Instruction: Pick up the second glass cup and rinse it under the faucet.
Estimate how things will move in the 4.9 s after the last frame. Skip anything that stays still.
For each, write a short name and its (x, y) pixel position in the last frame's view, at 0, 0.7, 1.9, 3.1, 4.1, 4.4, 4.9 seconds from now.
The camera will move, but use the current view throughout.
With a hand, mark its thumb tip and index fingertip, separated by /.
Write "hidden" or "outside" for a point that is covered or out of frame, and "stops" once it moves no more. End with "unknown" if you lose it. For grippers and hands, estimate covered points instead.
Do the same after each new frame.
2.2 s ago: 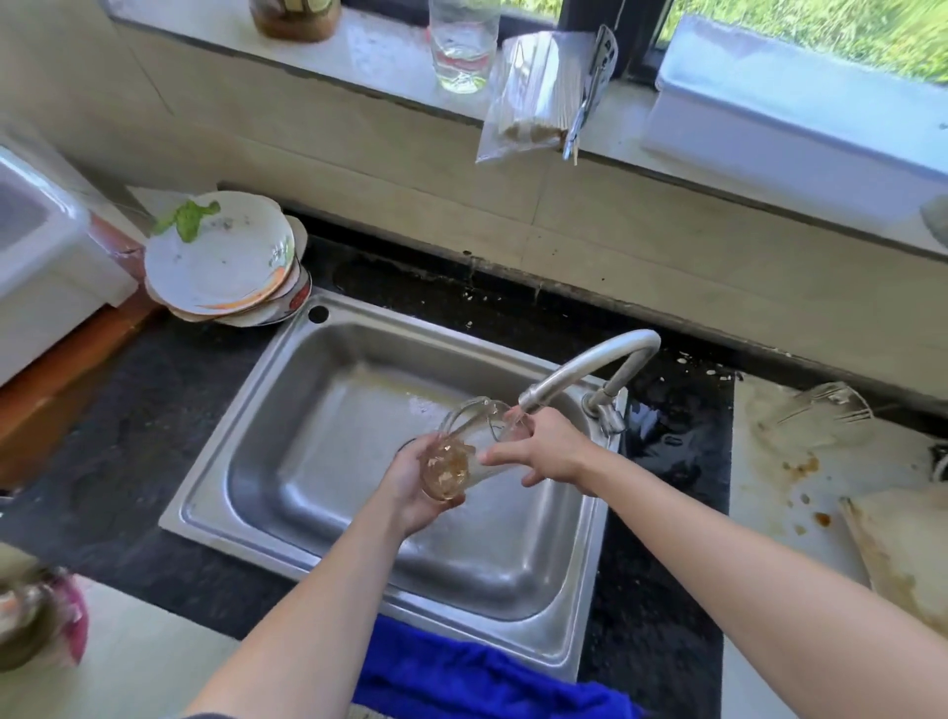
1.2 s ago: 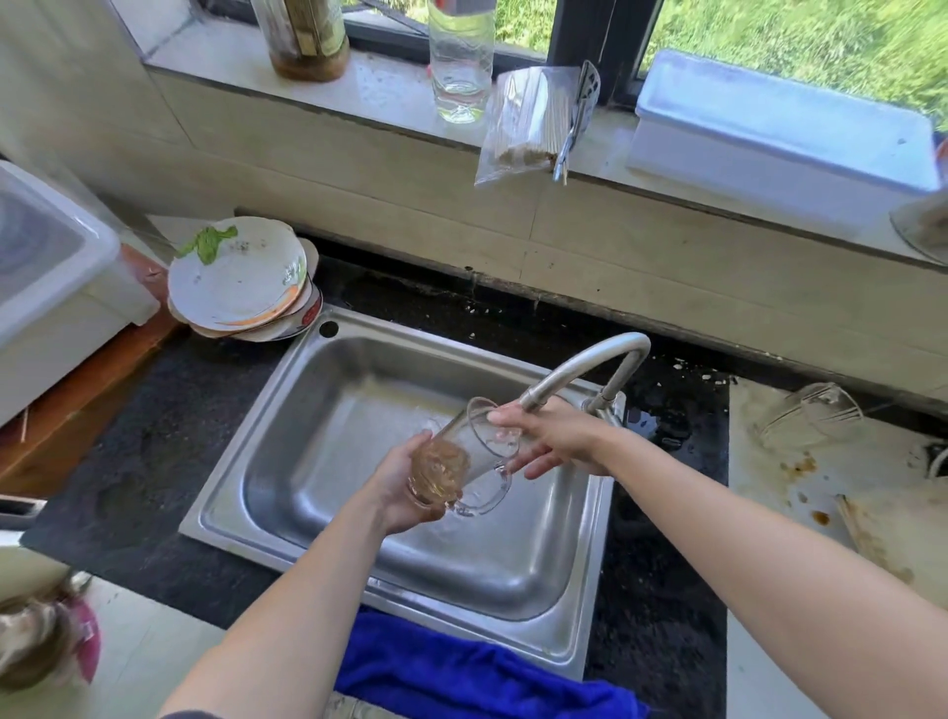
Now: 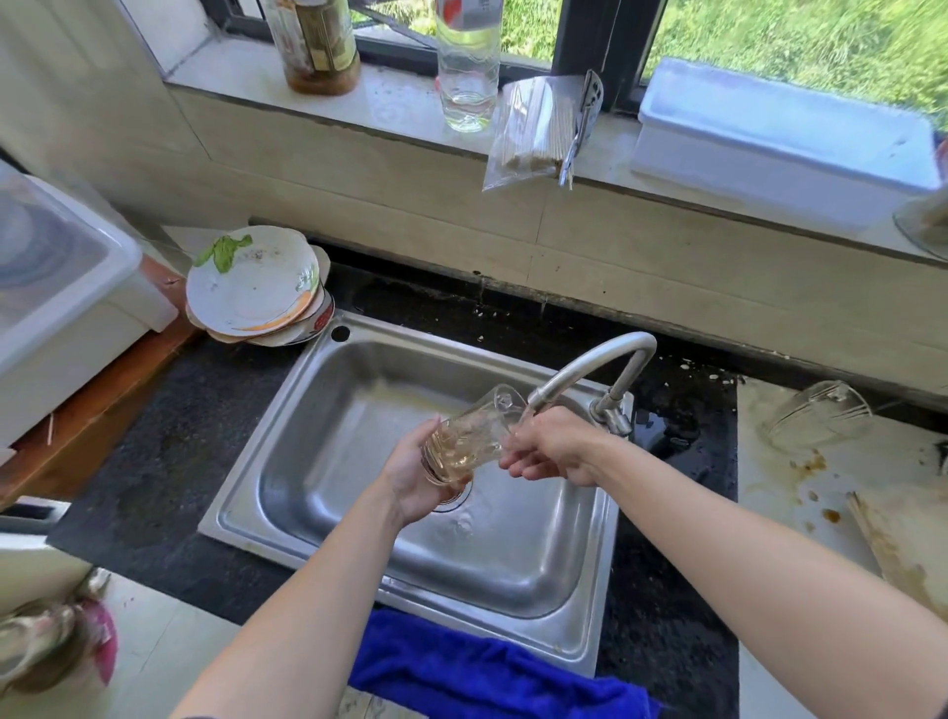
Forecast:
clear glass mug with handle: (474, 436) (477, 438) (501, 432) (494, 420) (464, 438) (483, 421) (486, 432)
left hand: (447, 421)/(471, 433) (451, 414)/(474, 436) (461, 423)/(472, 429) (487, 384)/(486, 396) (468, 407)/(474, 427) (450, 402)/(480, 414) (480, 406)/(489, 426)
right hand: (506, 448)/(506, 455) (505, 419)/(505, 431) (536, 410)/(542, 437) (537, 464)/(501, 429) (534, 473)/(494, 459) (490, 449)/(481, 442) (512, 461)/(492, 438)

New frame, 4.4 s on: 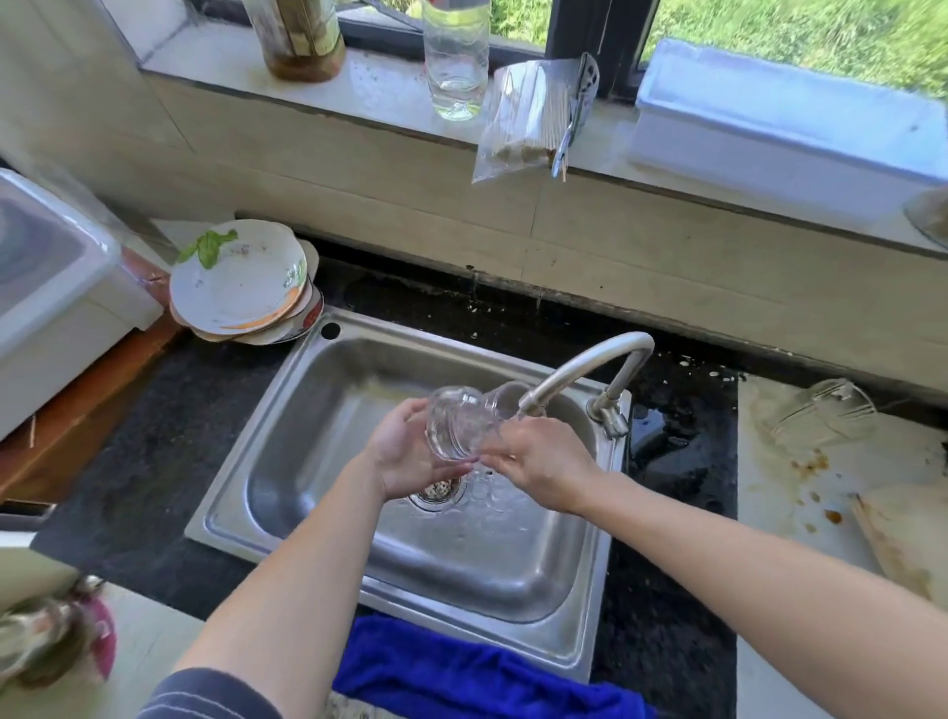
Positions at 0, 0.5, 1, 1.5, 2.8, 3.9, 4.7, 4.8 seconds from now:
clear glass mug with handle: (474, 422) (477, 434) (473, 424) (450, 451) (471, 431) (521, 439) (503, 435) (498, 447)
left hand: (440, 403)/(471, 415) (472, 407)/(481, 427) (447, 405)/(476, 419) (443, 421)/(458, 442) (428, 416)/(440, 428) (472, 407)/(475, 429) (464, 445)/(465, 424) (460, 458)/(462, 432)
right hand: (481, 452)/(472, 444) (504, 464)/(483, 440) (460, 442)/(460, 450) (505, 474)/(473, 463) (496, 427)/(497, 422) (540, 413)/(534, 428) (508, 400)/(539, 387) (506, 395)/(532, 393)

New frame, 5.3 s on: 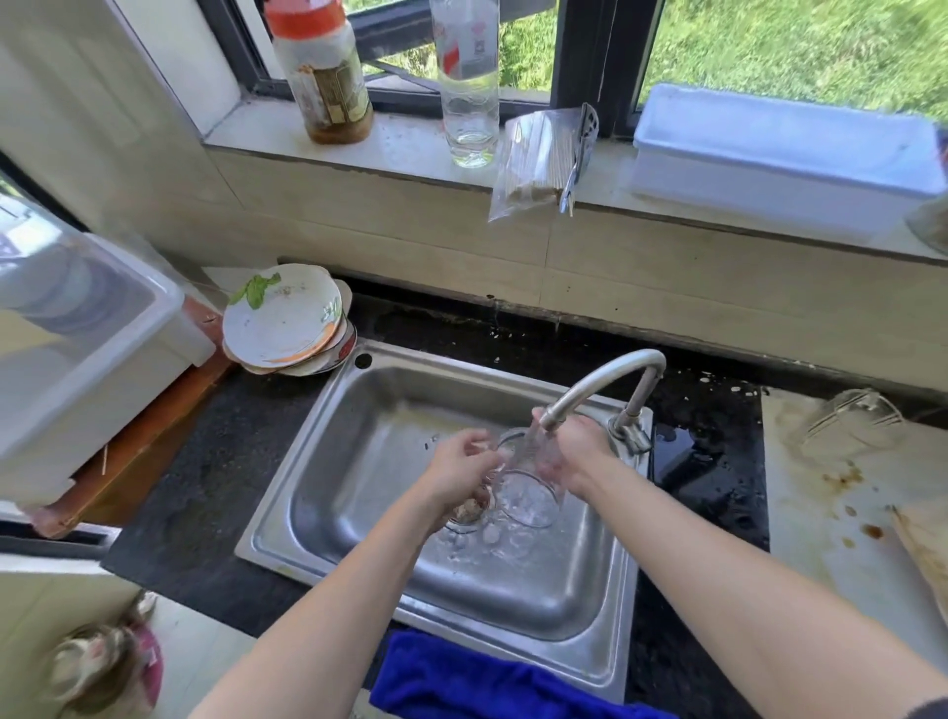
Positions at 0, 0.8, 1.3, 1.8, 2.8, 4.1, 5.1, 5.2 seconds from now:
clear glass mug with handle: (530, 474) (525, 449) (520, 433) (517, 433) (531, 461) (575, 472) (583, 462) (580, 463)
left hand: (501, 460)/(498, 444) (514, 466)/(518, 482) (492, 446)/(505, 462) (497, 443)/(494, 470) (534, 425)/(533, 431) (537, 420)/(549, 433) (562, 480)/(558, 428) (548, 480)/(549, 430)
right hand: (537, 418)/(534, 416) (548, 395)/(537, 400) (529, 401)/(534, 406) (554, 441)/(539, 439) (536, 436)/(542, 454) (580, 458)/(568, 471) (553, 474)/(581, 490) (560, 477)/(589, 499)

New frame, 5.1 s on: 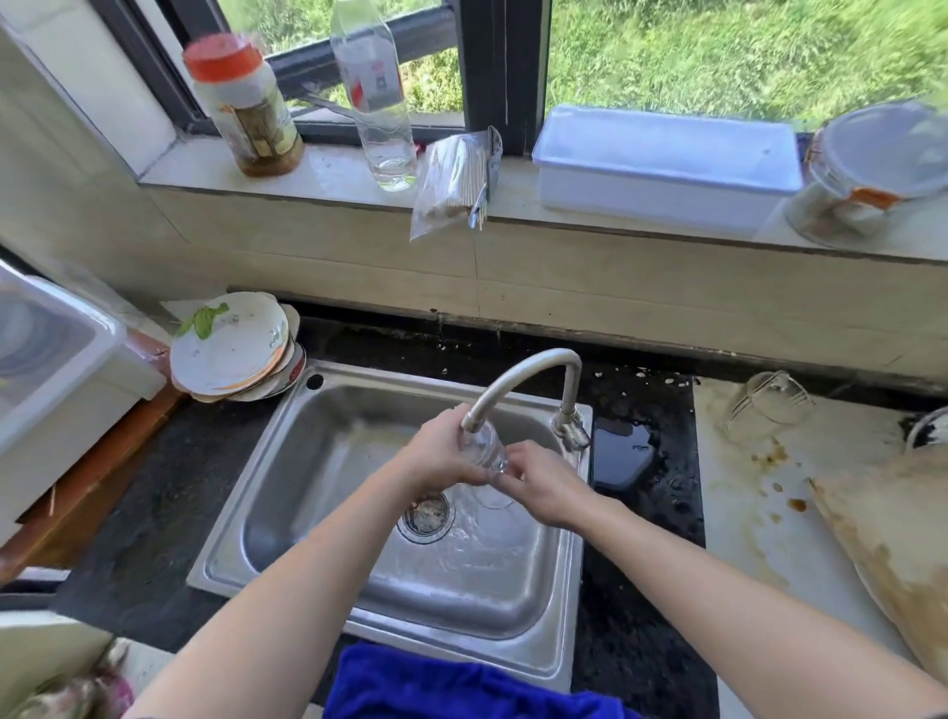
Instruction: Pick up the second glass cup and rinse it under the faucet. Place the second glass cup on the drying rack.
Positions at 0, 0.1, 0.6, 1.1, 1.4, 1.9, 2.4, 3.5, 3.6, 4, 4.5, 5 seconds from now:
clear glass mug with handle: (483, 457) (482, 458) (608, 526) hidden hidden hidden hidden hidden hidden hidden hidden hidden
left hand: (490, 479)/(487, 430) (478, 481)/(480, 433) (531, 476)/(535, 476) outside unknown
right hand: (484, 474)/(513, 488) (492, 477)/(520, 496) (624, 515)/(638, 551) outside unknown

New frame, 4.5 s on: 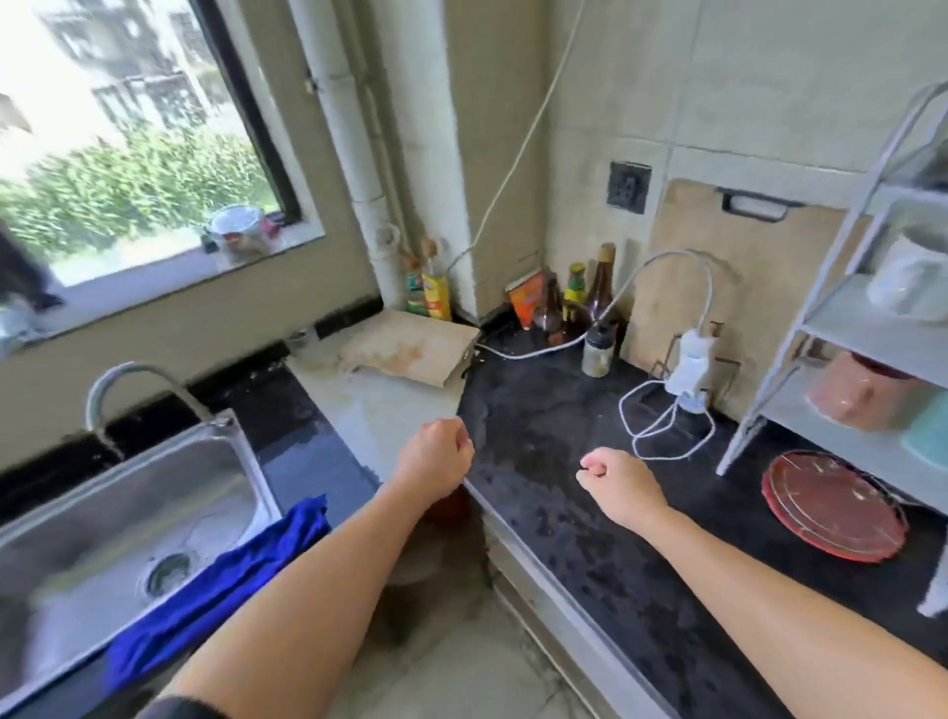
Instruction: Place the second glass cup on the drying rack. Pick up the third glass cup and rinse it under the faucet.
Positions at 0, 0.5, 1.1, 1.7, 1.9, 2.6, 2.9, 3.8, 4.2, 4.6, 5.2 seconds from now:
ribbed clear glass mug: (307, 348) (307, 348) (307, 348) (295, 354) (257, 377) (151, 482) (154, 485) (131, 474) (140, 474) (137, 465) (162, 457)
left hand: (466, 436)/(465, 444) (276, 407)/(278, 418) (215, 427)/(220, 436) (214, 455)/(220, 463) (201, 453)/(206, 458) (118, 492)/(101, 492) (118, 494)/(101, 493) (88, 475)/(91, 474) (98, 460)/(100, 467) (93, 449)/(108, 452) (96, 461)/(115, 448)
right hand: (581, 472)/(579, 466) (374, 385)/(380, 382) (290, 359)/(310, 337) (273, 347)/(293, 327) (240, 361)/(248, 346) (111, 449)/(133, 459) (112, 449)/(137, 451) (107, 450)/(116, 464) (129, 434)/(134, 443) (132, 421)/(131, 436) (149, 444)/(143, 466)

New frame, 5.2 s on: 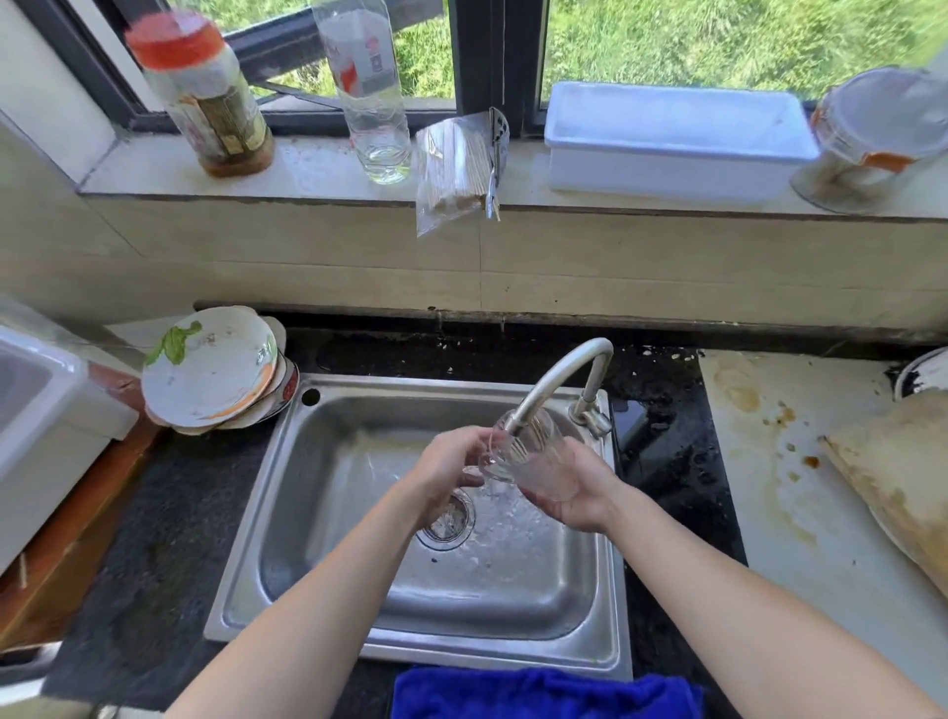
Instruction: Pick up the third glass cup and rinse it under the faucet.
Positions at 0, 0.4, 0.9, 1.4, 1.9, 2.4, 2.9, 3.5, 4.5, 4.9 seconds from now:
ribbed clear glass mug: (533, 454) (514, 458) (499, 431) (475, 459) (486, 433) (485, 464) (537, 446) (477, 422) (506, 436) (498, 429)
left hand: (485, 449)/(510, 443) (469, 448)/(487, 448) (466, 425)/(471, 430) (434, 447)/(443, 463) (448, 445)/(462, 426) (448, 472)/(467, 477) (504, 453)/(519, 438) (434, 403)/(442, 388) (497, 390)/(504, 412) (490, 389)/(493, 409)
right hand: (536, 441)/(514, 459) (535, 412)/(518, 437) (529, 427)/(510, 420) (512, 439)/(499, 449) (509, 472)/(486, 446) (510, 472)/(504, 451) (541, 483)/(540, 441) (495, 477)/(503, 443) (539, 462)/(521, 431) (513, 471)/(483, 431)

